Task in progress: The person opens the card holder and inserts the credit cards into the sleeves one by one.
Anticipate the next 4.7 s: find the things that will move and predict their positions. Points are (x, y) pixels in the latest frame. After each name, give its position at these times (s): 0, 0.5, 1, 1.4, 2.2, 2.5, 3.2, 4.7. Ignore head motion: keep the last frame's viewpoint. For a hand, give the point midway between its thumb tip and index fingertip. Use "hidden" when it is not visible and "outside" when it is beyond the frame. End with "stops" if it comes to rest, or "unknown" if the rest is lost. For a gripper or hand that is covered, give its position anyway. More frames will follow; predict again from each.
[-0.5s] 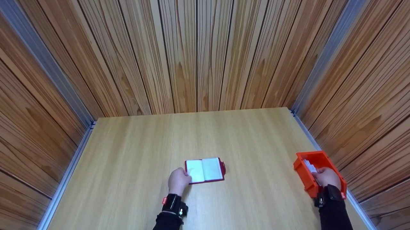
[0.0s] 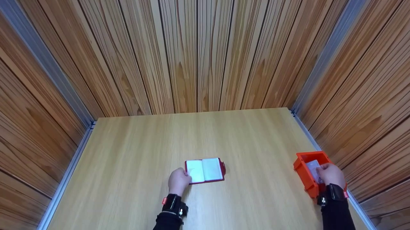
white credit card: (314, 169) (317, 162) (313, 153) (301, 147) (269, 146) (256, 147) (231, 155) (208, 168)
right hand: (321, 170) (326, 160) (321, 151) (309, 145) (277, 142) (264, 144) (238, 151) (214, 163)

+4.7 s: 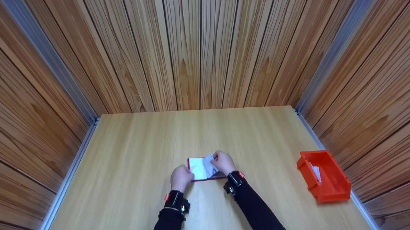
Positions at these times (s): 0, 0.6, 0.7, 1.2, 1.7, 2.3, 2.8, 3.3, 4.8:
white credit card: (210, 165) (209, 166) (209, 166) (208, 166) (206, 167) (202, 168) (199, 168) stops
right hand: (216, 161) (215, 161) (215, 161) (214, 162) (212, 163) (210, 164) (207, 165) (206, 165) (219, 158)

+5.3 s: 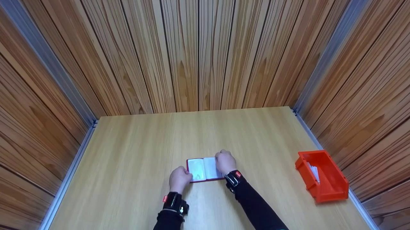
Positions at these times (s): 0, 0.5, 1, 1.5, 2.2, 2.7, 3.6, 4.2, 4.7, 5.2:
right hand: (220, 160) (220, 160) (220, 162) (219, 164) (215, 166) (211, 168) (205, 167) (202, 166) (202, 165) (201, 160)

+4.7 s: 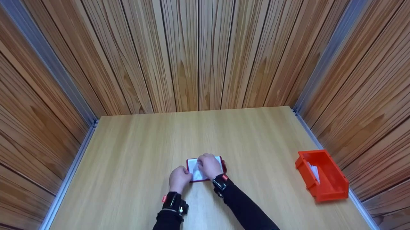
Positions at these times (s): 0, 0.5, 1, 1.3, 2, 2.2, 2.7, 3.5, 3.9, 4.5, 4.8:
right hand: (202, 165) (201, 159) (206, 160) (211, 162) (220, 164) (220, 165) (220, 165) (220, 165) (220, 165) (220, 163) (227, 159)

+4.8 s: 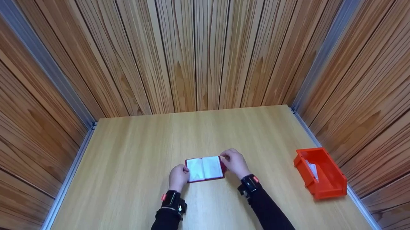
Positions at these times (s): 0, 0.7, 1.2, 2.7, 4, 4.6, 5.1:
right hand: (225, 158) (263, 150) (291, 151) (318, 168) (316, 175) unknown

